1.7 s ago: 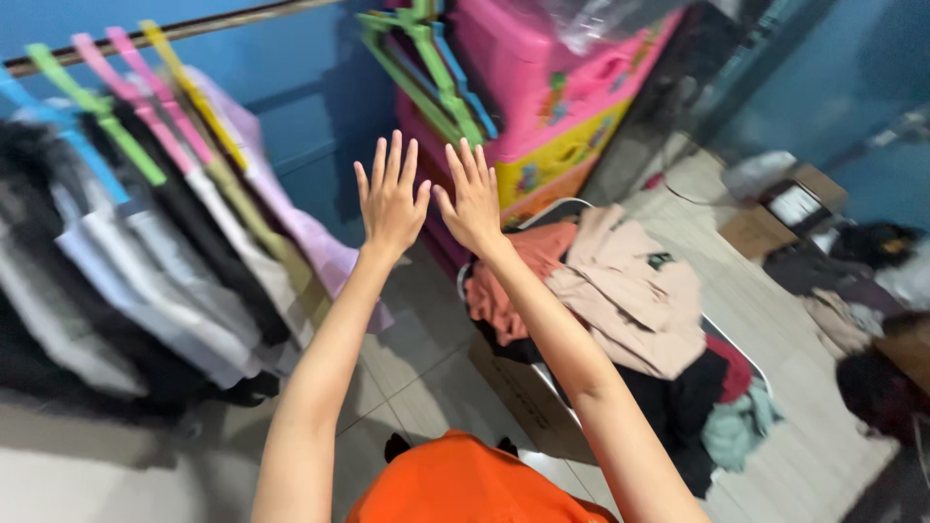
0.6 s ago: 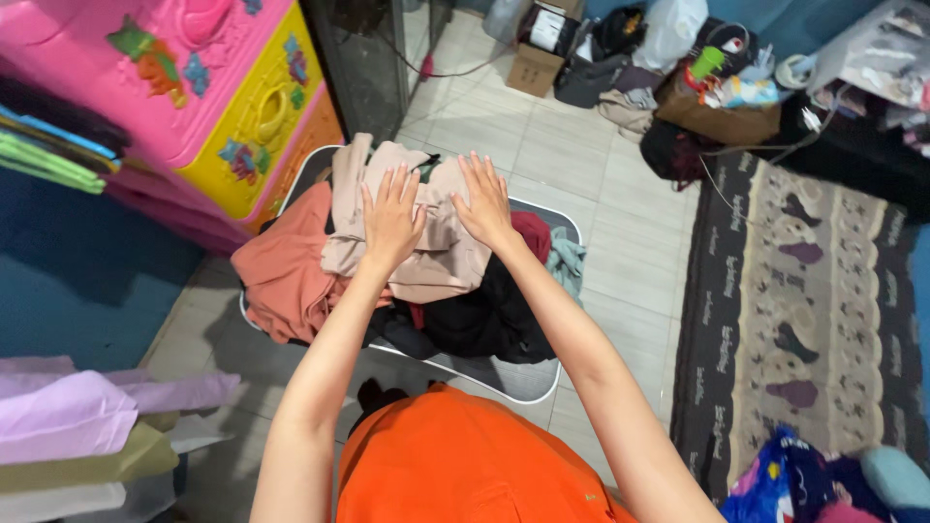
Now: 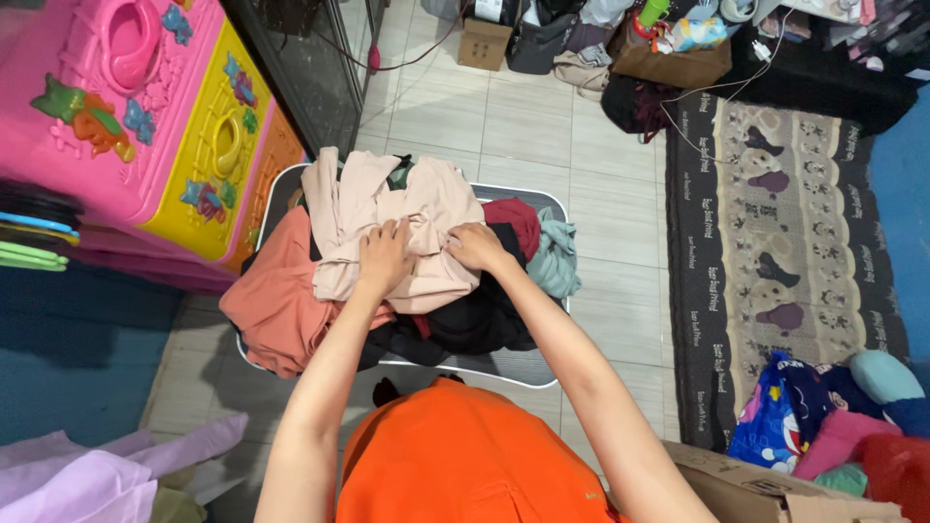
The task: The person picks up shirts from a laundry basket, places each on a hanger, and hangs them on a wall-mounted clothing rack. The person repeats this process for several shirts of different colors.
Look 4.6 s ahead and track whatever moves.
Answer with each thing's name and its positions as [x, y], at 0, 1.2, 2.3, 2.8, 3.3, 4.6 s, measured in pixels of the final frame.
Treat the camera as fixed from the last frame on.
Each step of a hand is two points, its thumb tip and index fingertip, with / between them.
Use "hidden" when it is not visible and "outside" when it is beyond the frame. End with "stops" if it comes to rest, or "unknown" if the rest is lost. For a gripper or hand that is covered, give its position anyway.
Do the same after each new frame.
beige smiley t-shirt: [404, 232] [383, 258] [377, 250] [395, 204] [400, 201] [407, 260]
left hand: [412, 259]/[405, 219] [330, 213]/[332, 215] [310, 246]/[312, 246] [297, 220]/[296, 199] [308, 176]/[317, 149] [336, 268]/[335, 282]
right hand: [448, 248]/[451, 236] [434, 219]/[429, 209] [464, 176]/[463, 173] [504, 196]/[497, 174] [459, 224]/[451, 204] [508, 174]/[514, 161]

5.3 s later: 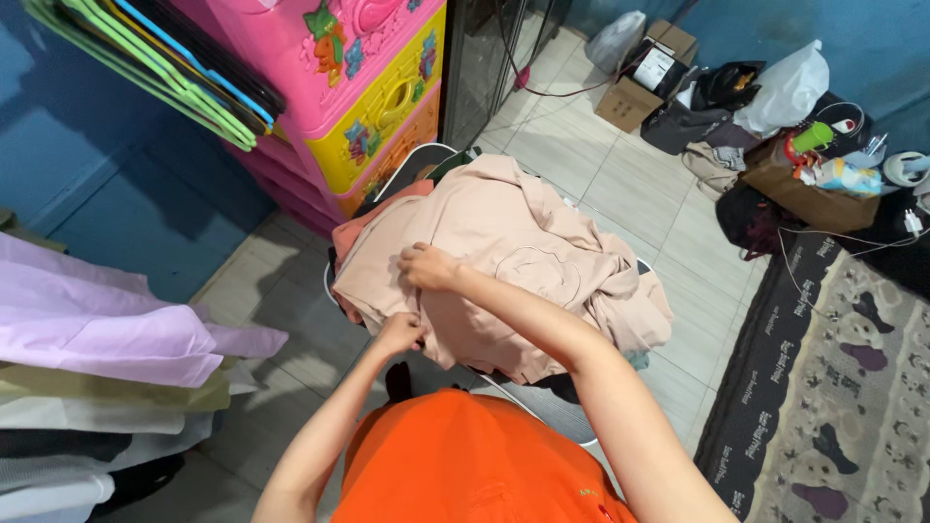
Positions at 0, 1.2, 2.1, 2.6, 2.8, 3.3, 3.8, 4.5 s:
beige smiley t-shirt: [501, 269] [505, 238] [512, 205] [574, 179] [550, 241] [487, 284] [502, 289] [489, 292]
left hand: [432, 328]/[424, 334] [510, 262]/[499, 250] [427, 207]/[419, 186] [372, 141]/[379, 122] [396, 136]/[402, 113] [428, 204]/[443, 182] [429, 223]/[453, 204] [460, 197]/[472, 177]
right hand: [417, 281]/[416, 281] [462, 136]/[467, 137] [638, 78]/[639, 62] [796, 125]/[784, 89] [798, 170]/[793, 148] [611, 242]/[605, 242] [640, 277]/[639, 272] [617, 257]/[617, 248]

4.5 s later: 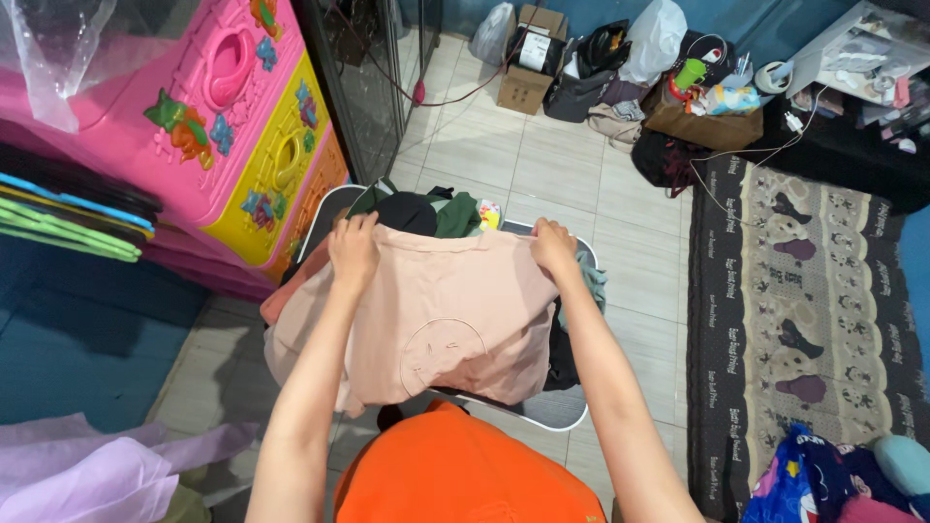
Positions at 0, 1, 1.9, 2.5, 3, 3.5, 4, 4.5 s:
beige smiley t-shirt: [429, 317] [409, 320] [409, 320] [409, 320] [409, 320] [409, 320] [409, 320] [421, 331]
light green plastic hanger: [65, 237] [65, 237] outside outside [72, 321] [300, 259] [326, 250] [323, 254]
left hand: [369, 237]/[375, 213] [107, 299]/[25, 272] outside outside [8, 323]/[1, 324] [219, 281]/[218, 259] [275, 255]/[275, 238] [272, 260]/[274, 242]
right hand: [539, 243]/[537, 234] [201, 291]/[157, 251] [91, 249]/[50, 231] [39, 341]/outside [211, 266]/[195, 256] [409, 215]/[402, 210] [476, 226]/[475, 218] [474, 238]/[482, 242]

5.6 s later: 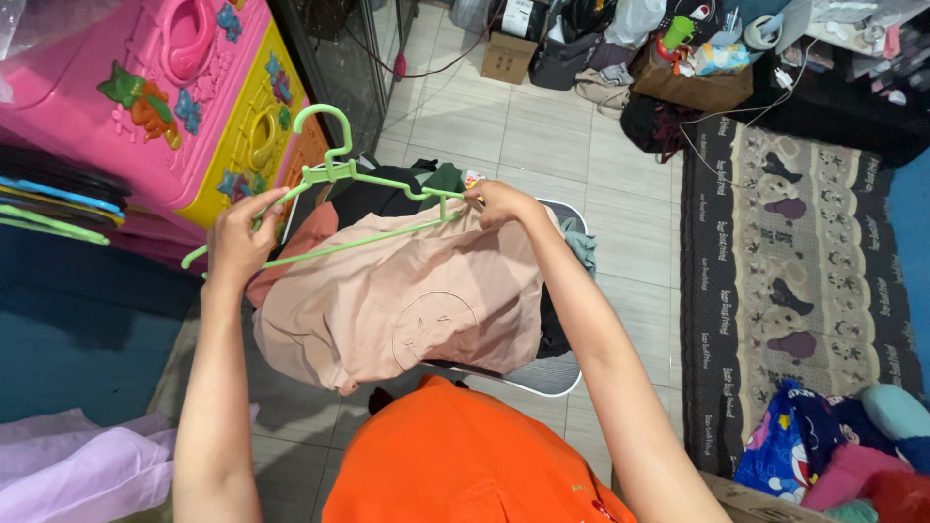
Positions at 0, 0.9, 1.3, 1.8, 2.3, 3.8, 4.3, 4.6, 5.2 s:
beige smiley t-shirt: [407, 295] [417, 295] [410, 296] [406, 297] [399, 296] [396, 310] [397, 303] [396, 297] [390, 295]
light green plastic hanger: [334, 211] [387, 208] [407, 199] [418, 191] [419, 192] [426, 208] [412, 205] [389, 185] [352, 169]
left hand: [277, 206]/[281, 188] [342, 207]/[351, 190] [372, 191]/[377, 169] [433, 261]/[429, 244] [377, 245]/[361, 254] [326, 218]/[324, 188] [339, 214]/[337, 208] [327, 207]/[323, 211] [289, 205]/[282, 209]
right hand: [487, 222]/[463, 198] [460, 199]/[441, 179] [430, 175]/[429, 171] [436, 168]/[432, 165] [435, 174]/[430, 169] [439, 185]/[433, 185] [427, 182]/[419, 178] [438, 176]/[426, 148] [456, 169]/[453, 154]

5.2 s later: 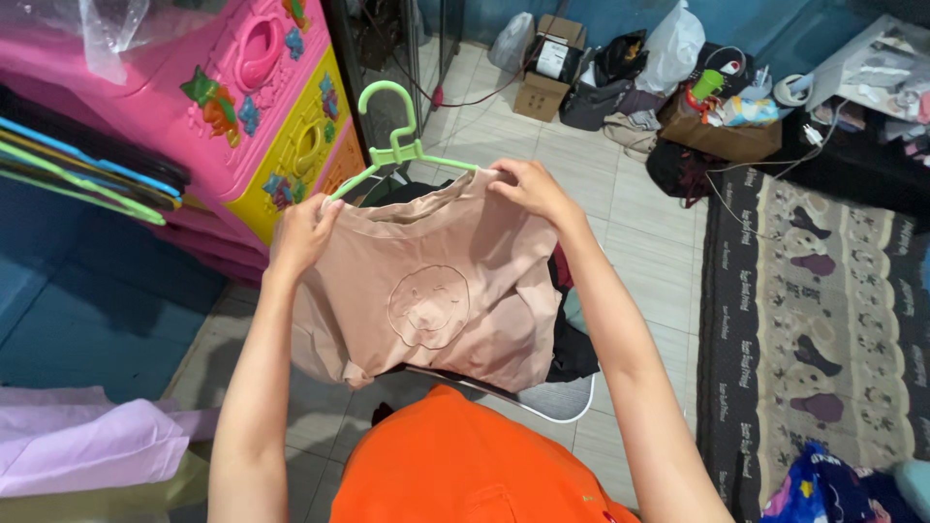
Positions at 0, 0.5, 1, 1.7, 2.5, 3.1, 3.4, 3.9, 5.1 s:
beige smiley t-shirt: [429, 291] [394, 287] [221, 343] outside outside outside outside outside [172, 414]
light green plastic hanger: [400, 177] [333, 164] outside outside outside outside outside outside outside
left hand: [339, 203]/[331, 208] [277, 287]/[261, 270] [18, 438]/outside outside outside outside outside outside outside
right hand: [495, 187]/[493, 173] [444, 163]/[443, 150] [206, 141]/[185, 124] outside [159, 362]/[107, 364] [111, 354]/[62, 349] [80, 274]/[77, 276] outside [127, 218]/[113, 208]

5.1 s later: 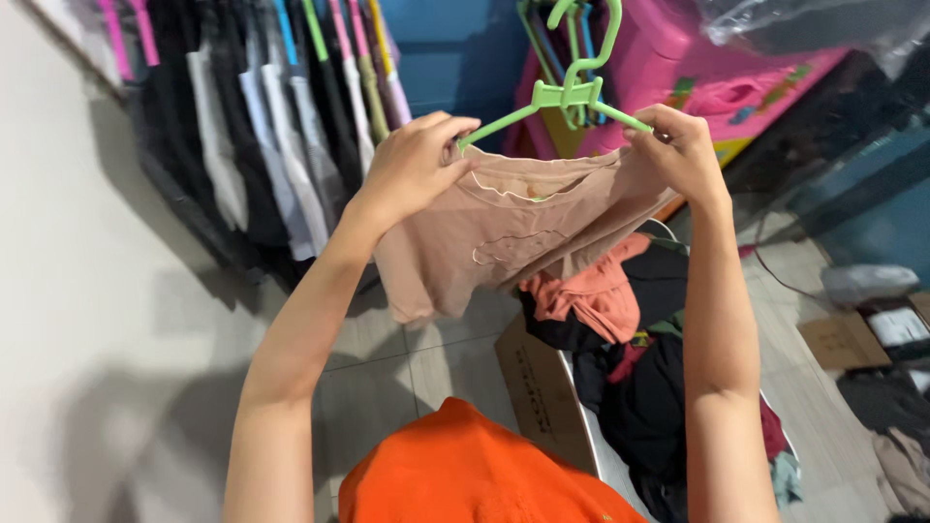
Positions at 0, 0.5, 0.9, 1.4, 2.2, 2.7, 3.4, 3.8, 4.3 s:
beige smiley t-shirt: [501, 232] [583, 247] [590, 209] [510, 166] [403, 122] [404, 154] [424, 163] stops
light green plastic hanger: [564, 113] [650, 143] [612, 65] [485, 16] outside [391, 9] [395, 19] stops
left hand: [473, 168]/[474, 130] [573, 117]/[579, 110] [572, 57]/[570, 52] [489, 28]/[490, 21] [379, 40]/outside [383, 63]/[368, 16] [388, 76]/[374, 29] [449, 116]/[444, 71] [579, 215]/[588, 179]
right hand: [629, 134]/[630, 124] [698, 246]/[690, 220] [626, 175]/[626, 151] [491, 96]/[498, 66] [406, 60]/[411, 33] [400, 66]/[405, 45] [402, 94]/[412, 50] [462, 131]/[480, 89] [594, 222]/[623, 193]

